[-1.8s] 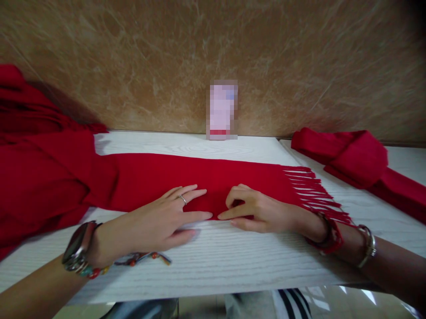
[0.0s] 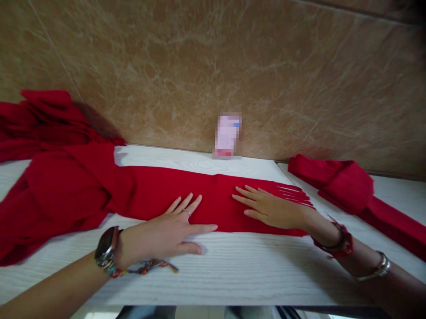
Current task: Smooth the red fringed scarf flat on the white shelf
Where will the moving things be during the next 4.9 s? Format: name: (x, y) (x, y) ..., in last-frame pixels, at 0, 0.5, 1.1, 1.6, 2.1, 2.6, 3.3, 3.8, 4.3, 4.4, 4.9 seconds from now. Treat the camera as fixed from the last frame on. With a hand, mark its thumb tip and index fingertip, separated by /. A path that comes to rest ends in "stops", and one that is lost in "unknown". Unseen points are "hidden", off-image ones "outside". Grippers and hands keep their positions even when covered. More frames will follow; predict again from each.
red fringed scarf: (160, 190) (154, 190) (157, 186) (151, 185) (179, 188) (183, 189) (181, 191) (180, 191) (176, 192) (175, 192) (169, 192)
left hand: (202, 252)/(215, 227) (203, 249)/(216, 225) (202, 236)/(212, 213) (195, 208)/(198, 192) (211, 213)/(219, 212) (224, 217)/(223, 221) (230, 223)/(230, 224) (221, 227)/(231, 227) (225, 250)/(234, 229) stops
right hand: (241, 211)/(228, 196) (226, 191)/(218, 177) (250, 182)/(247, 170) (226, 222)/(217, 198) (242, 231)/(228, 215) (245, 223)/(239, 220) (246, 227)/(241, 232) (248, 234)/(240, 235) (245, 224)/(235, 215) (246, 231)/(232, 219) (245, 229)/(226, 215)

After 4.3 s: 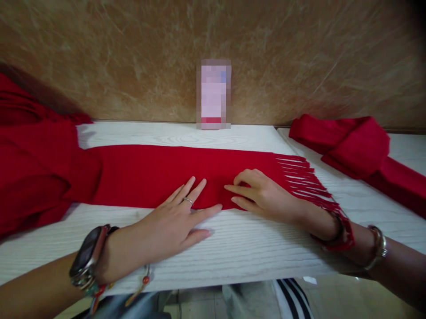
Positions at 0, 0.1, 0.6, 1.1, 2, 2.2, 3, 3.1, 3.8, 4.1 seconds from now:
red fringed scarf: (146, 175) (145, 175) (139, 175) (134, 175) (134, 172) (136, 173) (132, 169) (132, 170) (131, 169) (110, 168)
left hand: (209, 230)/(220, 208) (209, 232)/(219, 208) (209, 231)/(219, 208) (209, 233)/(222, 207) (206, 214)/(213, 190) (203, 213)/(213, 193) (189, 183)/(190, 164) (189, 182)/(190, 162) (191, 181)/(190, 163) (170, 163)/(169, 149)
right hand: (231, 203)/(222, 193) (231, 211)/(217, 198) (232, 208)/(211, 195) (214, 173)/(201, 163) (225, 190)/(214, 168) (241, 182)/(232, 162) (266, 160)/(259, 151) (269, 158)/(263, 148) (283, 183)/(275, 175) (205, 163)/(202, 144)

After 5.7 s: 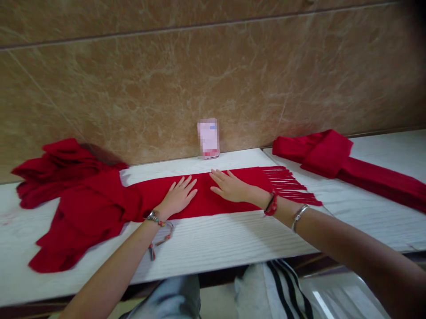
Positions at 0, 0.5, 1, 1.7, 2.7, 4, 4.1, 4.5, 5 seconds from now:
left hand: (195, 188)/(196, 178) (196, 192)/(196, 182) (198, 212)/(204, 211) (207, 206)/(204, 206) (200, 215)/(215, 215) (209, 224)/(215, 208) (209, 224)/(215, 208) (209, 219)/(213, 202) unknown
right hand: (216, 188)/(212, 176) (209, 205)/(203, 188) (221, 209)/(205, 210) (215, 201)/(212, 204) (228, 214)/(219, 215) (213, 188)/(202, 183) (210, 189)/(200, 183) (216, 177)/(208, 169) (249, 183)/(241, 174)

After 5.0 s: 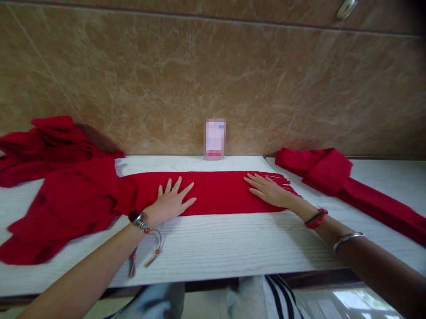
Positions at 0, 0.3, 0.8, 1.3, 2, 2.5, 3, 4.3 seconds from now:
red fringed scarf: (152, 186) (147, 190) (181, 195) (170, 200) (157, 201) (141, 204) (135, 204) (162, 201)
right hand: (249, 190)/(241, 180) (215, 187)/(210, 174) (201, 194)/(197, 182) (212, 197)/(206, 185) (169, 210)/(160, 194) (155, 226)/(147, 211) (156, 225)/(149, 212) (209, 218)/(197, 218)

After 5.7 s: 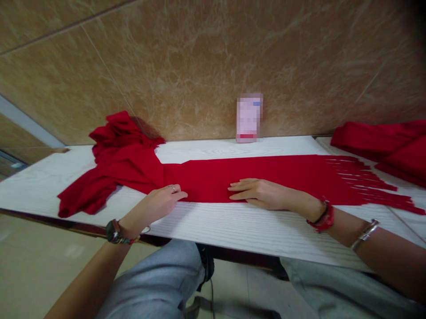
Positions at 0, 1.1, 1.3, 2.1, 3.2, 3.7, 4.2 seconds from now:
red fringed scarf: (196, 181) (196, 170) (181, 174) (185, 175) (187, 176) stops
left hand: (174, 199)/(186, 196) (203, 197)/(211, 185) (218, 189)/(220, 177) (226, 180)/(225, 166) (229, 177)/(227, 165) stops
right hand: (244, 199)/(229, 200) (239, 204)/(224, 193) (240, 195)/(227, 182) (238, 187)/(234, 166) (239, 170)/(237, 159) (312, 162)/(306, 154) (267, 184)/(261, 169)

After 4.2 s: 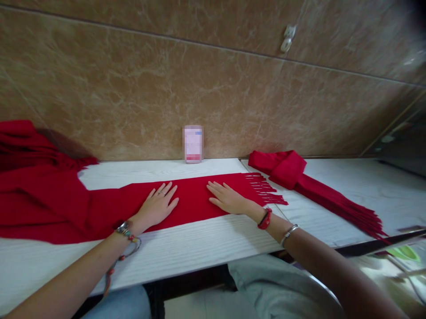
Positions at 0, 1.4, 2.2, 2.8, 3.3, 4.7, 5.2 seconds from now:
red fringed scarf: (130, 202) (128, 205) (135, 202) (138, 205) stops
left hand: (176, 199)/(176, 187) (177, 199)/(177, 187) (181, 213)/(198, 209) (199, 212)/(202, 212) (197, 217)/(206, 218) (202, 213)/(211, 208) (197, 214)/(215, 208)
right hand: (210, 201)/(205, 188) (227, 192)/(223, 182) (228, 211)/(209, 207) (223, 206)/(218, 208) (230, 209)/(225, 214) (240, 206)/(232, 209) (242, 202)/(232, 201)

